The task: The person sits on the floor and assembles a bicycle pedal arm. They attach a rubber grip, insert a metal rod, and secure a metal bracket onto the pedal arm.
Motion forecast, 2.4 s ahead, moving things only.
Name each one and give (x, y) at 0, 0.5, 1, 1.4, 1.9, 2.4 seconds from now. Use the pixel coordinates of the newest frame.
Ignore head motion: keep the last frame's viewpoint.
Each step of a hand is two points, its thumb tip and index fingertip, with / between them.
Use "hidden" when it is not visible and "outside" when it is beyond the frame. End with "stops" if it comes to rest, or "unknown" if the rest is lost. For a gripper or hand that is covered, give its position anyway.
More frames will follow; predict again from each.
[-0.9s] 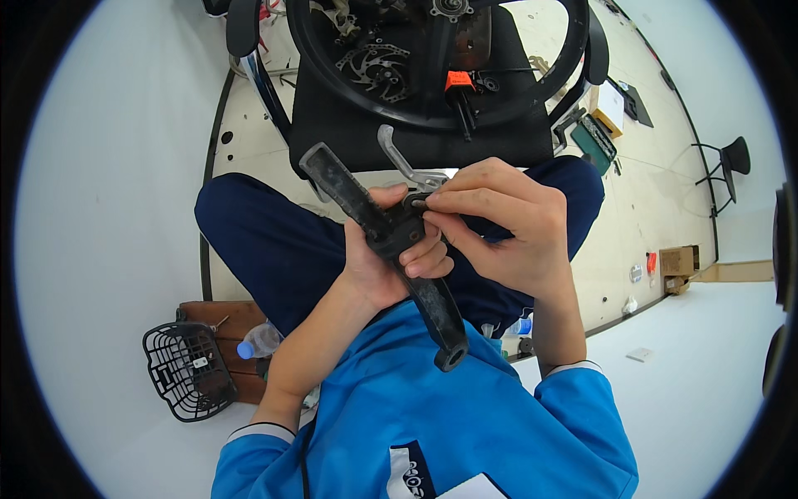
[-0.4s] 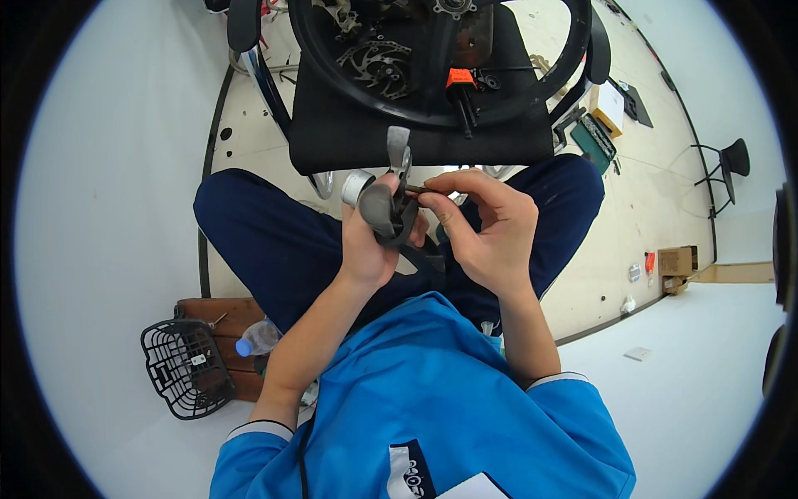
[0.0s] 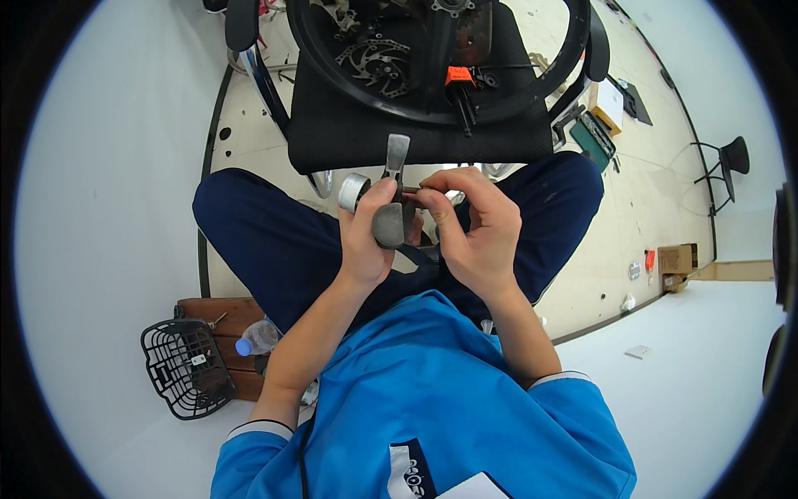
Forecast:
black handlebar with grip and silver brake lever: (395, 217) (391, 221) (390, 219) (404, 205) (381, 189) (396, 157)
thin metal bolt: (411, 191) (410, 194) (407, 194) (412, 177) (416, 152) (421, 122)
left hand: (380, 181)/(409, 199) (362, 181)/(408, 200) (354, 167)/(384, 181) (394, 170)/(388, 182) (384, 155)/(378, 137) (400, 111)/(408, 99)
right hand: (425, 196)/(430, 185) (421, 204)/(427, 191) (412, 208)/(417, 193) (422, 180)/(422, 178) (402, 167)/(398, 159) (436, 136)/(432, 125)

